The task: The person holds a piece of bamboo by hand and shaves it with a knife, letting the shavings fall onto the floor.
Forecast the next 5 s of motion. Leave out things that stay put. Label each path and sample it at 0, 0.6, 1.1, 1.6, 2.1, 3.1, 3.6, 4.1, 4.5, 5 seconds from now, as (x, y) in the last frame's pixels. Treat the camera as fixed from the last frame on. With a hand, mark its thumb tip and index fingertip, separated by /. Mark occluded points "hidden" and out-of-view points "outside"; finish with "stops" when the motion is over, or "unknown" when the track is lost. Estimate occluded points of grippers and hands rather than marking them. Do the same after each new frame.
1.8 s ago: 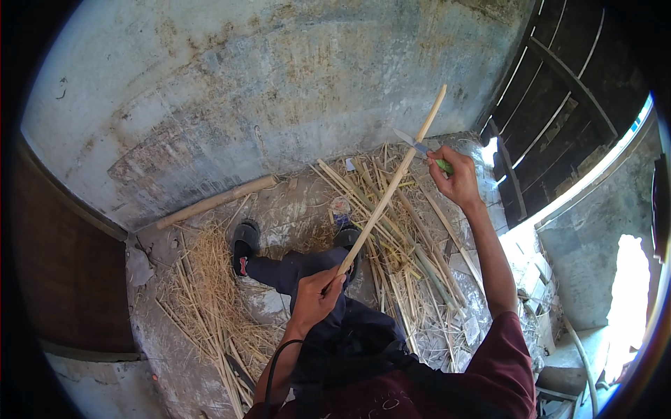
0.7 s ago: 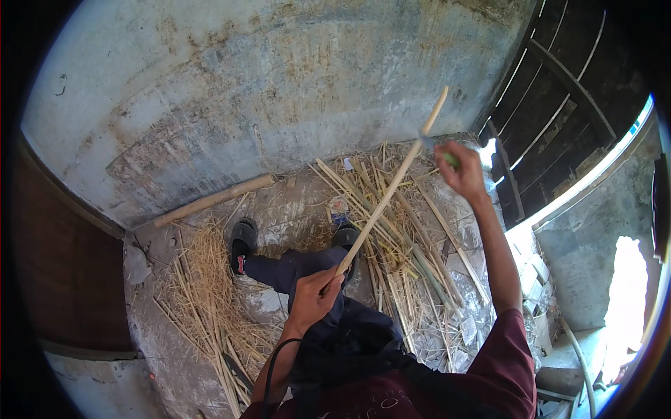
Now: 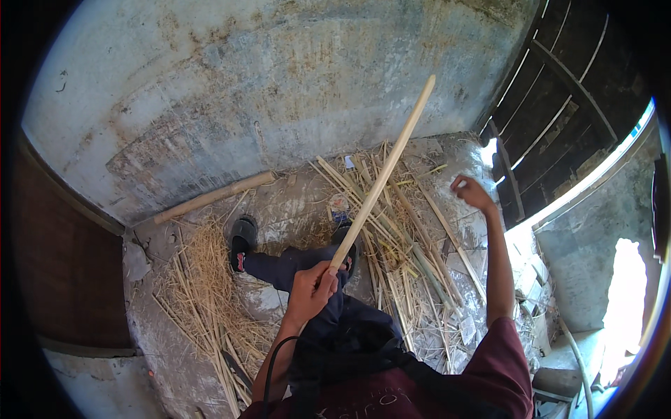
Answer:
long pale bamboo strip: (372, 197) (395, 218) (389, 214) (368, 214) (372, 218) (371, 220) stops
green-handled knife: (451, 155) (423, 198) (457, 188) (363, 250) (365, 246) (355, 257) (357, 255) (362, 254) (418, 213) (369, 245)
left hand: (336, 270)/(345, 267) (349, 275)/(352, 272) (344, 270)/(353, 275) (333, 261)/(337, 277) (334, 262)/(337, 280) stops
right hand: (458, 189)/(458, 188) (431, 211)/(437, 204) (459, 202)/(466, 196) (368, 261)/(372, 255) (370, 256)/(371, 255) (358, 267)/(359, 263) (364, 266)/(364, 261) (369, 263)/(370, 262) (419, 222)/(422, 222) (378, 254)/(378, 253)

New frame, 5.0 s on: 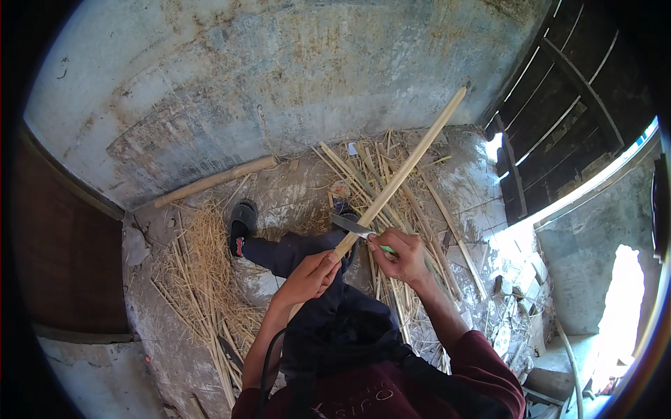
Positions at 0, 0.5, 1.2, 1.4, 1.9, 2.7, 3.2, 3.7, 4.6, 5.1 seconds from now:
long pale bamboo strip: (372, 212) (371, 211) (374, 208) (374, 202) (375, 193) (365, 198) (368, 200) (366, 210) (360, 216) (363, 217)
green-handled knife: (368, 234) (411, 198) (406, 199) (369, 222) (362, 219) (390, 192) (364, 216) (402, 177) (406, 167) (447, 137)
left hand: (335, 253)/(332, 273) (334, 254)/(330, 273) (334, 257)/(331, 273) (336, 248)/(334, 264) (347, 236)/(341, 246) (329, 251)/(328, 265) (337, 249)/(334, 263) (328, 263)/(326, 278) (322, 270)/(317, 285) (324, 266)/(319, 280)
right hand: (377, 243)/(377, 242) (415, 206)/(417, 207) (408, 208)/(409, 205) (377, 226)/(376, 222) (368, 225)/(364, 216) (393, 200)/(390, 193) (371, 223)/(367, 217) (400, 190)/(398, 185) (409, 178)/(404, 171) (445, 146)/(446, 144)

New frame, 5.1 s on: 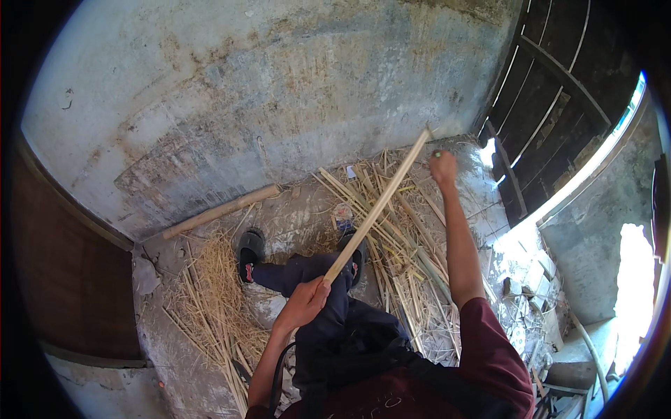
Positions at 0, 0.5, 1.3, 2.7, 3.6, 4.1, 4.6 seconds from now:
long pale bamboo strip: (361, 233) (360, 225) (375, 214) (344, 199) (381, 206) (367, 204) (364, 202)
green-handled knife: (435, 150) (425, 176) (404, 226) (421, 209) (421, 225) (360, 249) (360, 257)
left hand: (328, 281)/(325, 295) (312, 287)/(315, 302) (334, 262)/(329, 273) (321, 247)/(322, 268) (357, 263)/(346, 276) (349, 259)/(343, 273) (344, 260)/(340, 276)
right hand: (434, 159)/(435, 157) (413, 267)/(415, 271) (408, 230)/(402, 225) (427, 220)/(421, 213) (421, 235)/(423, 228) (371, 259)/(371, 249) (365, 264)/(367, 255)

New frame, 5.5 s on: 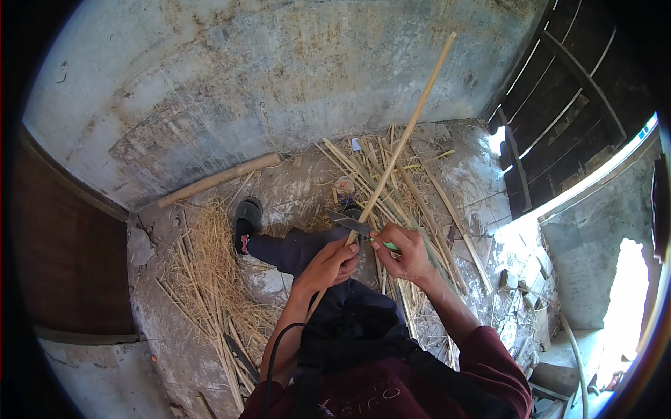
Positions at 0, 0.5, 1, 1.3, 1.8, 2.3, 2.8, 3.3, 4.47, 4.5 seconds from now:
green-handled knife: (370, 233) (368, 231) (402, 194) (386, 218) (373, 211) (372, 211) (376, 213) stops
left hand: (355, 245)/(352, 258) (355, 247)/(356, 258) (356, 245)/(353, 258) (362, 243)/(366, 248) (369, 221)/(371, 228) (370, 215)/(368, 229) (369, 213)/(367, 232) (370, 213)/(367, 235) (375, 223)/(377, 235) (377, 224)/(378, 232)
right hand: (378, 243)/(380, 241) (379, 244)/(375, 237) (408, 206)/(411, 204) (391, 234)/(388, 226) (378, 224)/(376, 215) (378, 223)/(380, 209) (382, 225)/(385, 217) (385, 225)/(388, 220) (384, 229)/(382, 224) (384, 229)/(383, 224)

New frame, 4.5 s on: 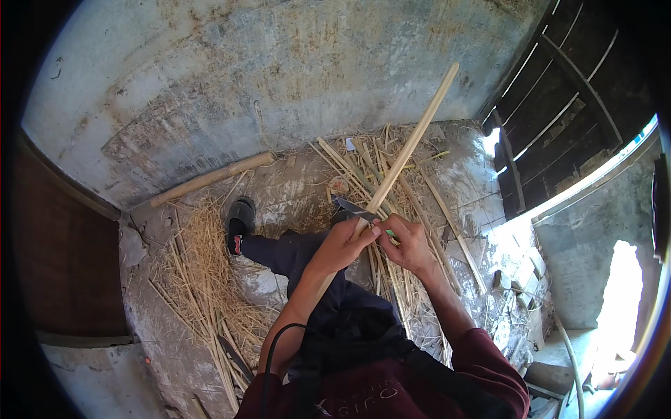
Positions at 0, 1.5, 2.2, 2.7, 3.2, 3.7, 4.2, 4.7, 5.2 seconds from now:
long pale bamboo strip: (379, 196) (381, 195) (381, 194) (382, 190) (384, 188) (376, 183) (381, 187) (371, 185) (370, 185)
green-handled knife: (373, 218) (430, 198) (388, 209) (417, 170) (390, 199) (381, 192) (383, 192) (381, 174) (395, 154)
left hand: (375, 227)/(376, 235) (366, 227)/(358, 243) (370, 229)/(362, 239) (366, 227)/(361, 245) (373, 233)/(368, 240) (366, 225)/(355, 231) (368, 229)/(363, 227) (362, 224)/(355, 225) (362, 222)/(354, 225)
right hand: (382, 232)/(381, 227) (433, 209)/(435, 204) (390, 218)/(393, 212) (420, 180)/(425, 173) (390, 208)/(385, 196) (391, 198)/(384, 188) (397, 198)/(392, 189) (394, 182)/(390, 174) (404, 163)/(401, 158)

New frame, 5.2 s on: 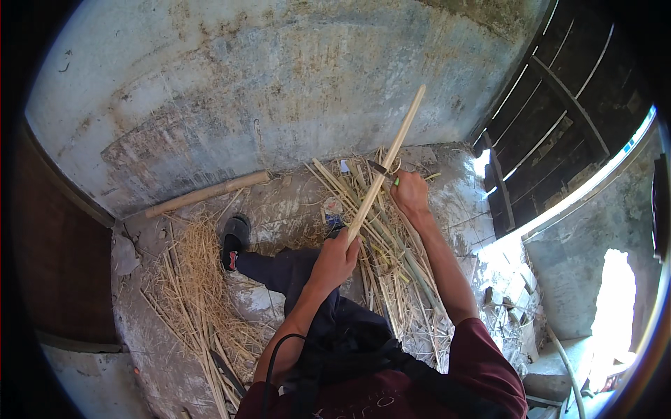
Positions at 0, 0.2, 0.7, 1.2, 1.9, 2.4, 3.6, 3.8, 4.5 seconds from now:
green-handled knife: (389, 175) (392, 166) (433, 118) (432, 170) (395, 203) (377, 217) (422, 241) (412, 230) (381, 223)
left hand: (358, 240)/(350, 242) (357, 240)/(349, 242) (359, 245)/(352, 249) (359, 242)/(347, 258) (356, 237)/(351, 255) (361, 241)/(348, 258) (353, 233)/(342, 253) (352, 233)/(344, 252) (358, 238)/(354, 253)
right hand: (398, 184)/(395, 179) (400, 176)/(399, 172) (437, 130)/(435, 128) (428, 176)/(429, 168) (397, 216)/(401, 206) (383, 230)/(393, 210) (418, 245)/(424, 241) (416, 241)/(422, 236) (387, 234)/(392, 221)

